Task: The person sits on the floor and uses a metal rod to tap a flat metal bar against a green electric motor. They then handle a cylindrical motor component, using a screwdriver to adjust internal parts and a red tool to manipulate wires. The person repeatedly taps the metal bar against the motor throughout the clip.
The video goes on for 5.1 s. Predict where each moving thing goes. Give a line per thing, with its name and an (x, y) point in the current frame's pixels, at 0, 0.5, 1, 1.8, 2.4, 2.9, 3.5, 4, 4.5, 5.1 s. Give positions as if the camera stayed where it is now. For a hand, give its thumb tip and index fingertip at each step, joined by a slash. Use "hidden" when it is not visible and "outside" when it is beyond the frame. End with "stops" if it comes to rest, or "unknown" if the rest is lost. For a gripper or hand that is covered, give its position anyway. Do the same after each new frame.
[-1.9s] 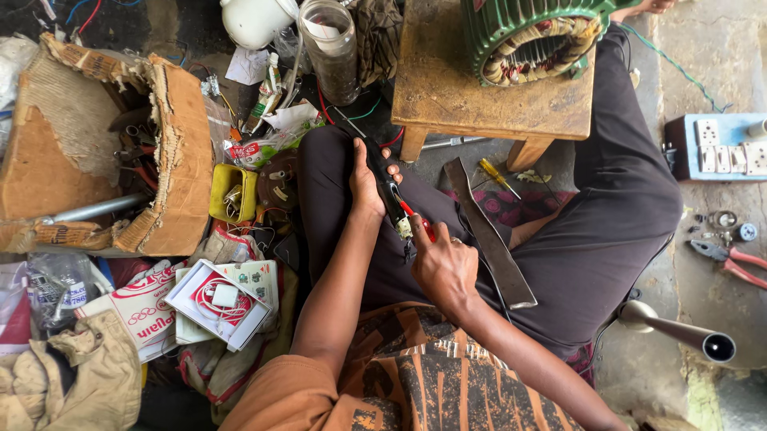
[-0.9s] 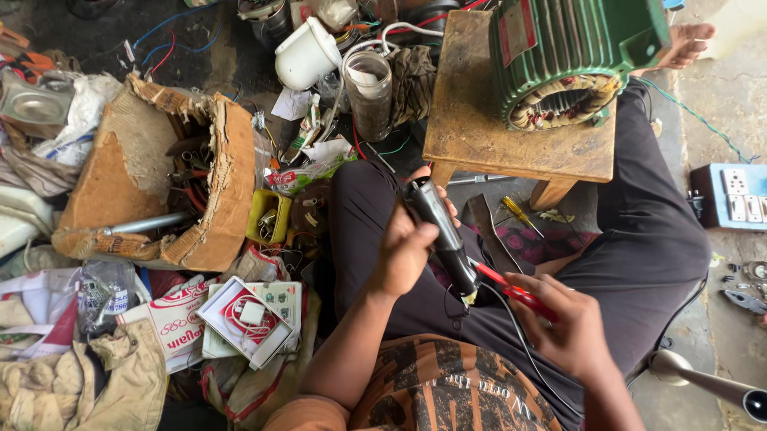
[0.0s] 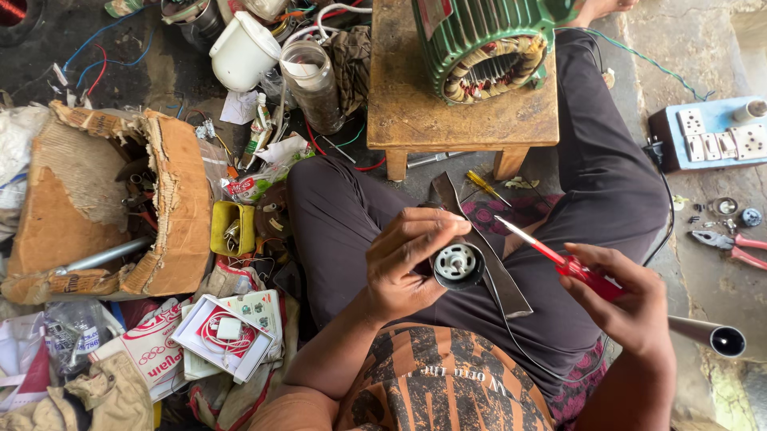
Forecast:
black cylindrical motor housing: (453, 260) (467, 253) (482, 226) (499, 231) (501, 234) (526, 234) (507, 232) (500, 229) (474, 215) (429, 216)
red-handled screwdriver: (567, 265) (590, 276) (680, 210) hidden hidden hidden hidden hidden hidden hidden
left hand: (473, 264)/(458, 228) (476, 251)/(483, 243) (475, 233)/(443, 166) (464, 174)/(485, 122) (469, 188)/(490, 135) (499, 193)/(500, 145) (437, 190)/(447, 163) (429, 178)/(468, 174) (413, 175)/(447, 160) (385, 163)/(420, 157)
right hand: (567, 278)/(573, 248) (591, 294)/(609, 268) (581, 267)/(532, 324) (529, 257)/(484, 206) (501, 304)/(506, 248) (523, 277)/(563, 244) (529, 287)/(593, 261) (525, 287)/(570, 258) (514, 283)/(572, 269) (463, 321)/(469, 310)

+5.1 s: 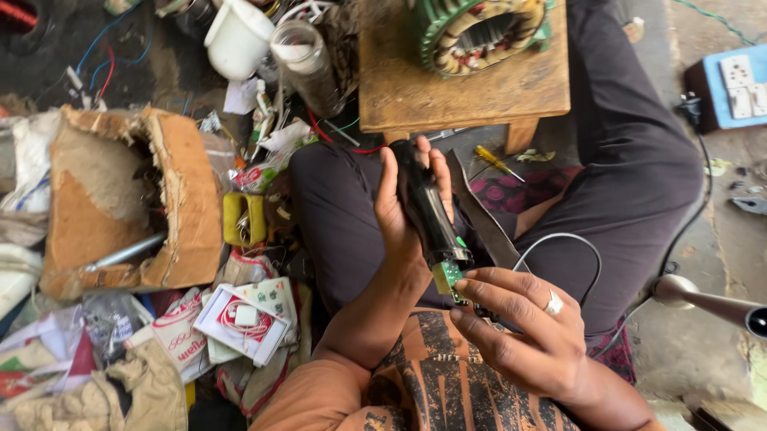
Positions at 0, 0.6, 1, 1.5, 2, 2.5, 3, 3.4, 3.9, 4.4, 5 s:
black cylindrical motor housing: (424, 206) (405, 187) (392, 180) (394, 176) (407, 185) (413, 185) (413, 164) (424, 172) (438, 175) (465, 173) (752, 172)
left hand: (380, 152)/(417, 143) (360, 137)/(396, 124) (339, 136)/(373, 121) (333, 134)/(370, 110) (344, 131)/(392, 98) (339, 133)/(377, 112) (341, 116)/(380, 100) (344, 120)/(383, 102) (338, 132)/(370, 121) (372, 136)/(383, 124) (492, 184)/(476, 130)
right hand: (459, 315)/(462, 305) (432, 287)/(436, 294) (418, 267)/(432, 283) (423, 271)/(440, 299) (433, 308)/(454, 330) (464, 294)/(484, 316) (449, 261)/(476, 290) (470, 274)/(517, 299) (524, 232)/(569, 237) (543, 223)/(555, 209) (675, 221)/(681, 207)

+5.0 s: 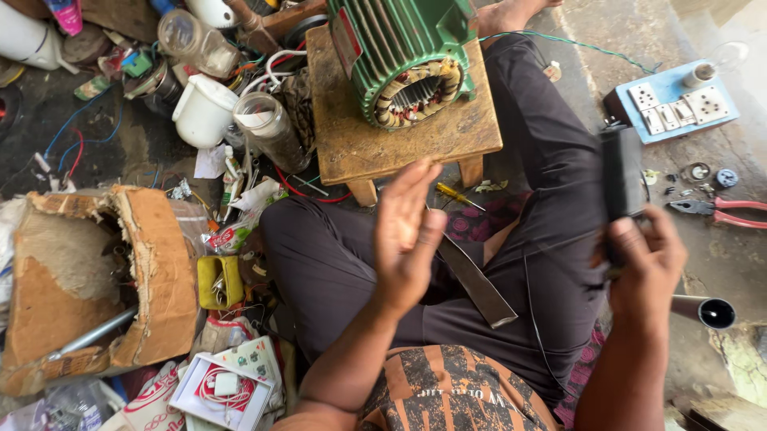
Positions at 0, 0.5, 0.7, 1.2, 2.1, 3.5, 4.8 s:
black cylindrical motor housing: (622, 192) (667, 211) (653, 211) (642, 214) stops
flat dark metal bar: (467, 273) (467, 273) (467, 273) (467, 273) (426, 299) (427, 232) (387, 202)
short silver metal rod: (402, 175) (402, 175) (402, 175) (402, 175) (407, 177) (491, 69) (443, 122)
green electric motor: (400, 56) (400, 56) (400, 56) (400, 56) (400, 56) (408, 55) (421, 56)
left hand: (441, 215)/(421, 168) (396, 221)/(397, 207) (400, 215)/(401, 204) (414, 232)/(406, 222) (442, 296)/(450, 287) (441, 231)/(454, 231) (424, 174)/(436, 183)
right hand: (619, 227)/(623, 213) (651, 215)/(672, 219) (633, 217)/(665, 219) (629, 216)/(628, 210) (424, 173)/(420, 166) (464, 83)/(471, 65) (483, 138)/(489, 105)

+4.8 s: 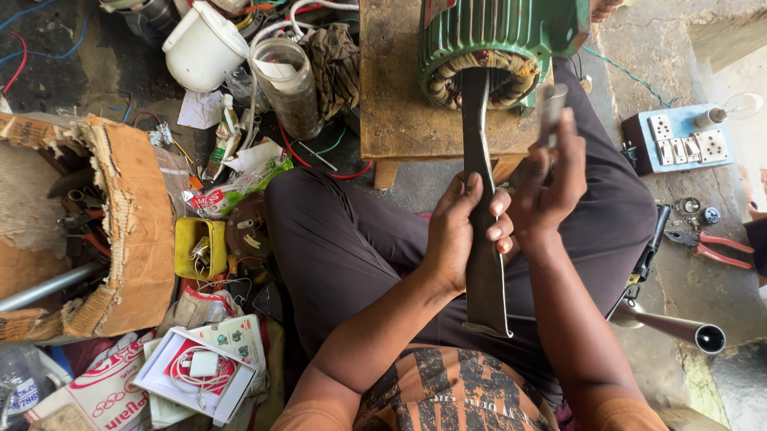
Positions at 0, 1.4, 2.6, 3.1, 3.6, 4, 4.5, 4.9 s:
flat dark metal bar: (482, 210) (474, 219) (461, 221) (450, 216) (454, 222) (476, 216) (481, 199) (456, 208)
short silver metal rod: (548, 126) (546, 129) (496, 129) (510, 136) (518, 101) (534, 80) (509, 119) (473, 105)
green electric motor: (494, 42) (494, 42) (494, 42) (494, 42) (498, 35) (498, 27) (487, 27) (487, 27)
left hand: (472, 175)/(483, 186) (467, 187)/(475, 199) (454, 195)/(465, 201) (443, 199)/(452, 208) (453, 211)/(458, 218) (468, 193)/(478, 204) (462, 183)/(478, 203) (449, 198)/(464, 196)
right hand: (536, 146)/(557, 112) (534, 151)/(555, 121) (504, 156)/(518, 118) (504, 159)/(527, 130) (502, 95)/(576, 49) (512, 91)/(572, 49) (506, 152)/(514, 123) (504, 154)/(488, 109)

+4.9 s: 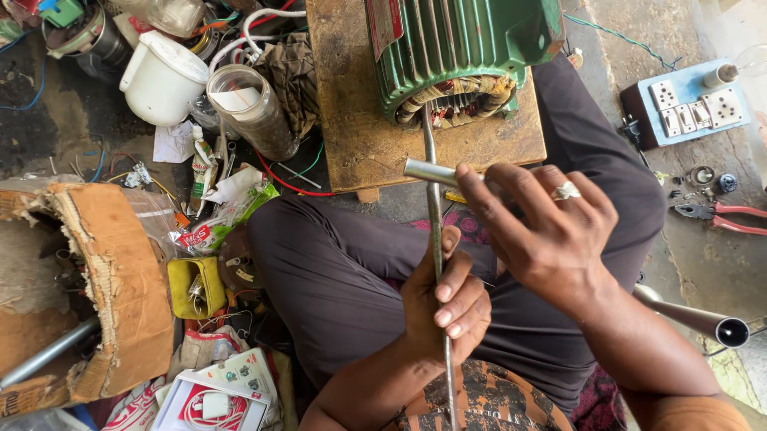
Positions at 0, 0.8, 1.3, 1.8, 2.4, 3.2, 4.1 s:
flat dark metal bar: (439, 263) (483, 250) (486, 252) (488, 248) (487, 246) (486, 243) (487, 239)
short silver metal rod: (441, 175) (495, 143) (485, 144) (494, 144) (506, 135) (505, 132) (521, 129)
left hand: (433, 241)/(448, 244) (460, 230)/(481, 231) (467, 226)/(489, 237) (473, 225)/(500, 228) (467, 222)/(484, 227) (470, 218)/(485, 219) (470, 215)/(488, 226)
right hand: (486, 201)/(463, 163) (521, 167)/(517, 143) (506, 162)/(501, 139) (510, 163)/(511, 139) (518, 159)/(526, 136) (518, 152)/(526, 130) (520, 152)/(531, 125)

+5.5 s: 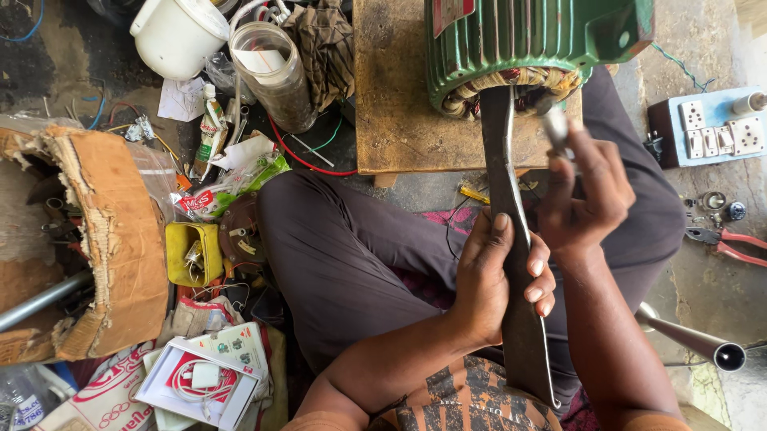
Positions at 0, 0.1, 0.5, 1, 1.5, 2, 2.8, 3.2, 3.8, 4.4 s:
flat dark metal bar: (514, 243) (514, 244) (516, 244) (517, 242) (511, 245) (509, 250) (513, 256) (518, 252) (512, 247) (493, 247)
short silver metal rod: (557, 132) (579, 130) (565, 128) (577, 123) (582, 126) (532, 140) (529, 137) (558, 130) (522, 149) (586, 127)
left hand: (499, 217)/(517, 220) (499, 218)/(517, 226) (499, 217)/(518, 221) (501, 214)/(518, 229) (497, 222)/(514, 229) (496, 223)/(509, 225) (499, 230)/(516, 244) (505, 222)/(522, 229) (498, 225)/(512, 235) (483, 216)/(497, 228)
right hand: (563, 149)/(577, 123) (563, 154)/(575, 126) (569, 150)/(585, 120) (577, 150)/(588, 123) (578, 154)/(603, 121) (542, 162)/(545, 135) (542, 163)/(546, 130) (568, 158)/(582, 133) (539, 165)/(542, 145) (559, 158)/(570, 138)

